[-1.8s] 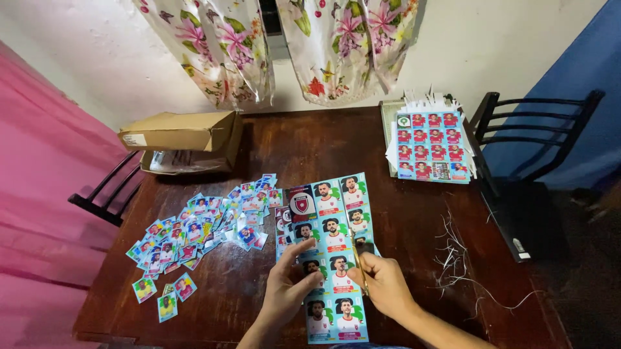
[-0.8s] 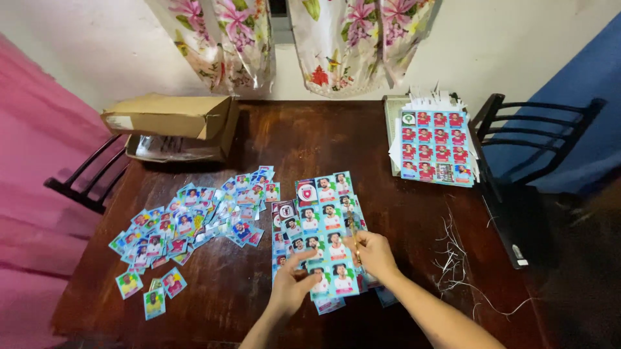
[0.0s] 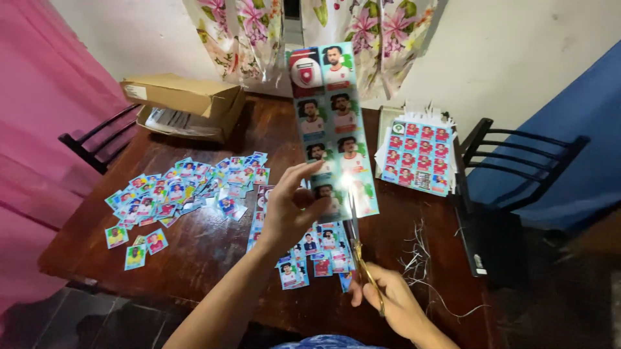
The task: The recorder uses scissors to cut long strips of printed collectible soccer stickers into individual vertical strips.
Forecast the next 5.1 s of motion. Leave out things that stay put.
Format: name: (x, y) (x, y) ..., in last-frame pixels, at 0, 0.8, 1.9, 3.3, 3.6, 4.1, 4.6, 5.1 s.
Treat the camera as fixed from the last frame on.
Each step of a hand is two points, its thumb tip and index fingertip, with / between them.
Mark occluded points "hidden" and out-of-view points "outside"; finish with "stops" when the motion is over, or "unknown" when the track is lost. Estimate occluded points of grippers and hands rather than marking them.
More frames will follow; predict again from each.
gold-handled scissors: (358, 254) (357, 252) (354, 252) (355, 257) (355, 260) (344, 266) (329, 264) (330, 270)
white-jersey sticker sheet with maroon crest: (333, 134) (338, 129) (336, 134) (337, 135) (334, 139) (318, 170) (310, 200) (313, 207)
left hand: (326, 204)/(320, 165) (330, 204)/(327, 164) (325, 208)/(323, 171) (328, 211)/(325, 173) (328, 212)/(322, 173) (302, 195)/(299, 164) (298, 219)/(297, 190) (298, 230)/(299, 198)
right hand: (364, 286)/(355, 294) (358, 290)/(355, 291) (359, 287)/(351, 288) (351, 289)/(354, 294) (348, 286)/(355, 294) (345, 294)/(352, 301) (331, 286)/(333, 301) (328, 286)/(329, 299)

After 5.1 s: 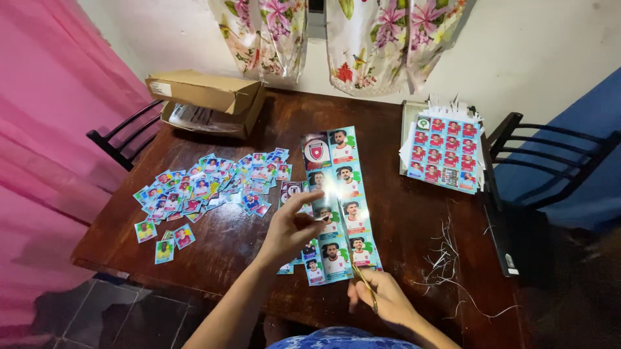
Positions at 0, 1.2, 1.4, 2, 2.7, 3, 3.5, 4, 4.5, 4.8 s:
gold-handled scissors: (354, 267) (359, 270) (353, 264) (355, 257) (357, 260) (356, 261) (355, 254) (352, 249) (346, 246) (333, 244)
white-jersey sticker sheet with maroon crest: (339, 204) (341, 199) (337, 205) (341, 222) (347, 221) (346, 223) (343, 239) (344, 242) (335, 239) (317, 248)
left hand: (324, 228)/(324, 194) (326, 224)/(324, 190) (319, 208)/(319, 182) (327, 223)/(326, 196) (332, 225)/(333, 196) (332, 225)/(331, 195) (329, 218)/(328, 192) (331, 224)/(332, 199) (325, 222)/(324, 195) (314, 228)/(311, 202)
right hand: (354, 284)/(354, 296) (352, 287)/(360, 298) (355, 290)/(363, 300) (349, 267)/(351, 275) (347, 272)/(363, 284) (347, 274)/(362, 284) (347, 265)/(344, 267) (343, 257)/(351, 267) (336, 257)/(352, 267) (325, 256)/(340, 268)

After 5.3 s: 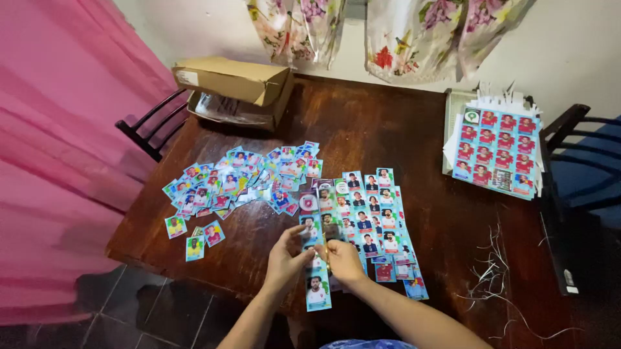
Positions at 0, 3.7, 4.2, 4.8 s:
gold-handled scissors: (326, 248) (455, 297) (404, 262) (416, 261)
white-jersey sticker sheet with maroon crest: (313, 252) (331, 260) stops
red-jersey sticker sheet: (496, 151) (328, 140) (348, 137) (374, 148)
left hand: (314, 250)/(307, 226) (305, 173)/(305, 158) (318, 186)/(311, 163) (333, 199)/(326, 174)
right hand: (317, 245)/(324, 258) (449, 329)/(462, 334) (406, 299)/(403, 298) (425, 299)/(409, 300)

